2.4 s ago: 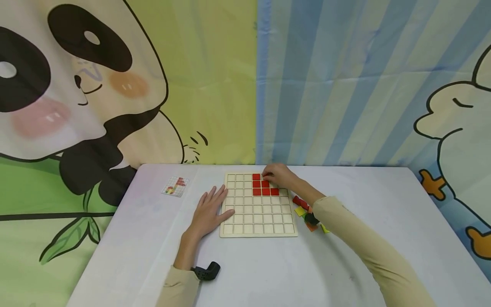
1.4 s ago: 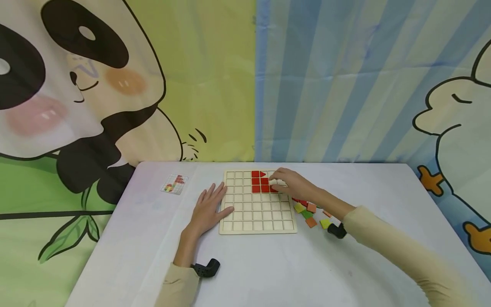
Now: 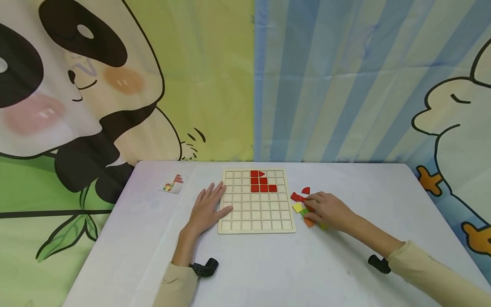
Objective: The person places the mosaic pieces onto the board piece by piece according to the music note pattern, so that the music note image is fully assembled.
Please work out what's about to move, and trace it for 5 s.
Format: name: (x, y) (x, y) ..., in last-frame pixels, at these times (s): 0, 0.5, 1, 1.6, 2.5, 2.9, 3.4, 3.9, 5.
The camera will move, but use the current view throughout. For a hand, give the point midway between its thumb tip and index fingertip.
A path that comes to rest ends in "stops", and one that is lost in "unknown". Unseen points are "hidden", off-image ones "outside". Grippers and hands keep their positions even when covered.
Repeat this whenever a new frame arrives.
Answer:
red triangle tile: hidden (309, 195) (309, 194) (283, 180) (276, 179) (270, 181) stops
right hand: (304, 211) (307, 202) (308, 199) (277, 184) (272, 185) (268, 183) (273, 180) (302, 202) (298, 201)

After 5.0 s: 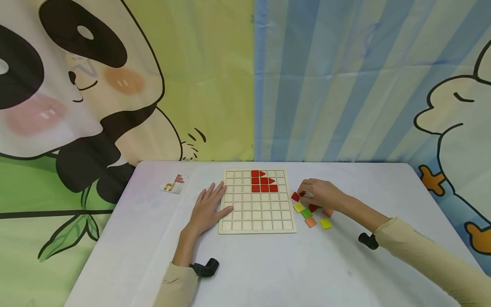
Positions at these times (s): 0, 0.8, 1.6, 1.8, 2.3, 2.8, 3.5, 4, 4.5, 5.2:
red triangle tile: (302, 194) (281, 188) stops
orange square tile: hidden hidden hidden hidden (321, 197) (321, 198) (304, 186) (257, 197) stops
right hand: (299, 201) (278, 192) (303, 200) (311, 207) (328, 211) (324, 207) (301, 194) (254, 201) (253, 202) (304, 211)

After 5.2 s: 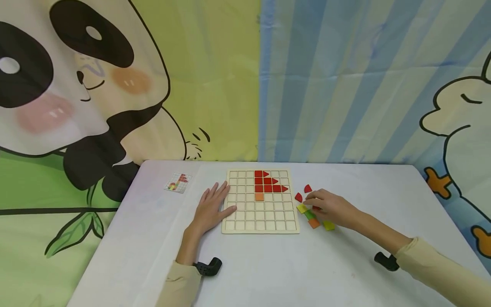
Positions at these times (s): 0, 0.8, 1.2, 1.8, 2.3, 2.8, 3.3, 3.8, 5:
light green square tile: (309, 215) (308, 213) (278, 208) (259, 205) stops
right hand: (307, 211) (310, 219) (279, 214) (257, 212) (254, 212) (275, 247) (311, 232) (323, 220) (330, 219)

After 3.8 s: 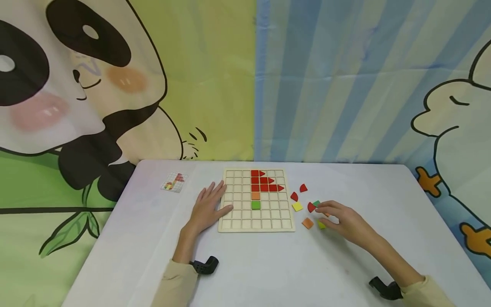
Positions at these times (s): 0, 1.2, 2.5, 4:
orange square tile: hidden (326, 210) (256, 214) (255, 213)
right hand: (318, 219) (325, 217) (255, 219) (310, 213)

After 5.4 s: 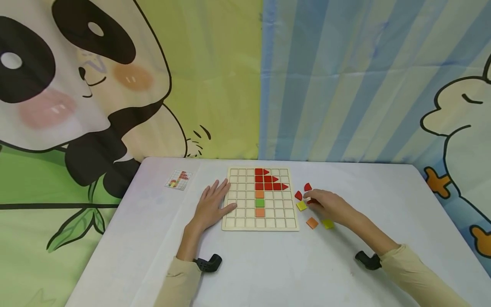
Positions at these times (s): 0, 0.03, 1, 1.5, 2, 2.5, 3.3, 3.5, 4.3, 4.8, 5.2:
red quarter-circle tile: (311, 201) (309, 201) (264, 221) (260, 221) stops
yellow square tile: (328, 224) (328, 224) (328, 224) (328, 224) (328, 224) (328, 224) (328, 224) (328, 223) (322, 212) (260, 221) (250, 222)
right hand: (306, 207) (306, 206) (261, 224) (257, 223) (257, 226) (256, 229) (328, 227) (331, 231) (320, 219) (257, 225) (249, 226)

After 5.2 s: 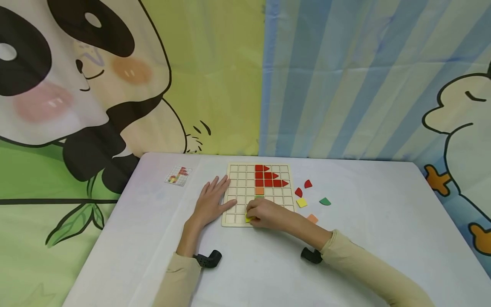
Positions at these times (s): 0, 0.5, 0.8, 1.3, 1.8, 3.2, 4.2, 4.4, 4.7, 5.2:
yellow square tile: (302, 202) (302, 202) (301, 202) (301, 202) (297, 201) (250, 209) stops
red quarter-circle tile: (298, 192) (298, 192) (298, 192) (298, 192) (298, 192) (298, 192) (301, 187) (289, 187) (258, 194) (250, 198)
right hand: (249, 223) (248, 226) (275, 218) (303, 212) (297, 207) (255, 221) (297, 191) (285, 192) (253, 200) (246, 205)

